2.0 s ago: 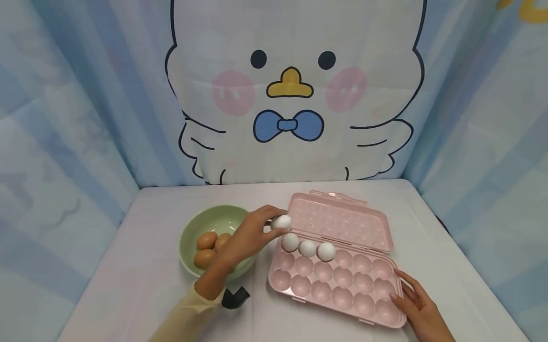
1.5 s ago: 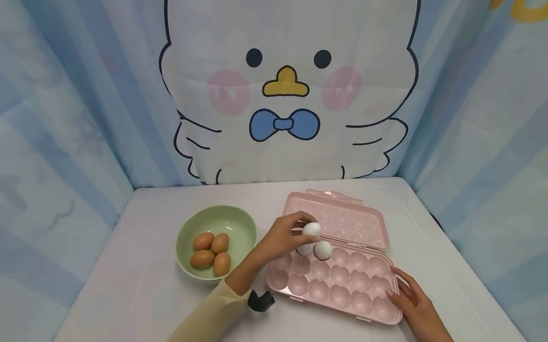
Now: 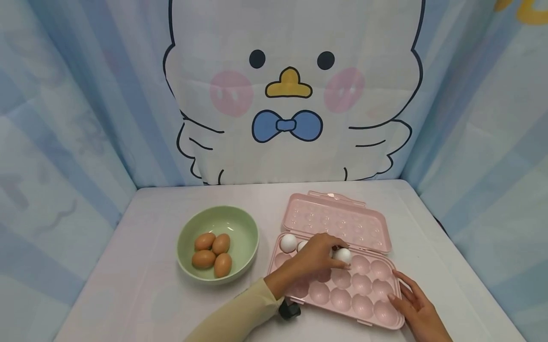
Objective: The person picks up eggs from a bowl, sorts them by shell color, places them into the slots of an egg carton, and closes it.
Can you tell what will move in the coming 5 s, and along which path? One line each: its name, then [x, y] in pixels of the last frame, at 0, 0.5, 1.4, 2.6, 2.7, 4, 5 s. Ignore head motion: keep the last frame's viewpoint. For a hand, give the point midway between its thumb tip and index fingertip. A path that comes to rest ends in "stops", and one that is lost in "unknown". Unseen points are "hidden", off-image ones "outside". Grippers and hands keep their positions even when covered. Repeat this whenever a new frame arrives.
brown egg: [223, 265] [223, 265] [223, 265] hidden hidden [222, 264] [227, 235]
left hand: [350, 258] [350, 258] [346, 252] [266, 245] [262, 244] [226, 260] [235, 236]

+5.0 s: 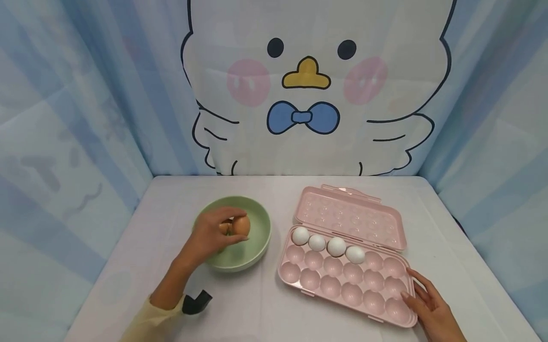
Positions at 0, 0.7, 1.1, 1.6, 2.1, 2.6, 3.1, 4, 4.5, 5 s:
brown egg: [241, 226] [289, 244] [298, 248] stops
left hand: [249, 227] [295, 244] [306, 249] [306, 252] [307, 252] [307, 251] [298, 242] [246, 235] [235, 229] [248, 225]

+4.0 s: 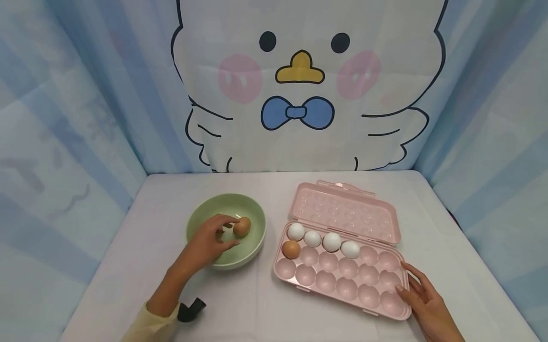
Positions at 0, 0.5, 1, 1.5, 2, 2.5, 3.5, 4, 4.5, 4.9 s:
brown egg: [242, 226] [242, 226] [240, 224] [239, 221] [243, 213] [267, 210] [308, 242] [309, 250] stops
left hand: [241, 232] [230, 227] [244, 223] [244, 221] [248, 212] [272, 210] [313, 243] [315, 251] [315, 250] [313, 247]

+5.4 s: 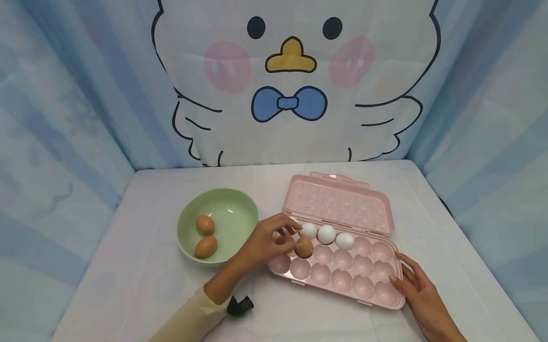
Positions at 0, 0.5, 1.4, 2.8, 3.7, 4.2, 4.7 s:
brown egg: [205, 225] [205, 225] [205, 225] [210, 222] [242, 211] [276, 225] [304, 239]
left hand: [300, 236] [274, 234] [213, 228] [217, 220] [250, 211] [281, 225] [310, 238]

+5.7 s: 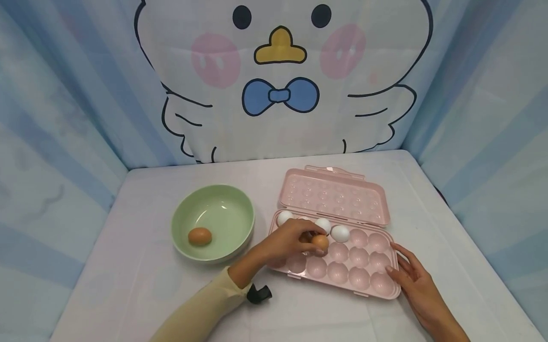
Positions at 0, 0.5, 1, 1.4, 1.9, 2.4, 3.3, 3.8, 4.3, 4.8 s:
left hand: [324, 242] [324, 243] [322, 241] [316, 240] [300, 241] [264, 235] [205, 228] [205, 229] [208, 235] [211, 231]

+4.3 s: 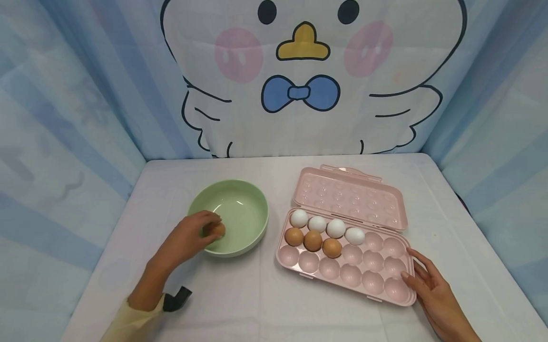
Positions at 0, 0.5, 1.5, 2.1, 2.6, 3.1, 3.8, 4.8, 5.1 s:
brown egg: [215, 230] [218, 224] [229, 217] [255, 209] [280, 212] [309, 221] [347, 241] [355, 253] [355, 254]
left hand: [223, 229] [225, 226] [237, 217] [263, 209] [288, 213] [314, 220] [352, 241] [359, 252] [359, 252]

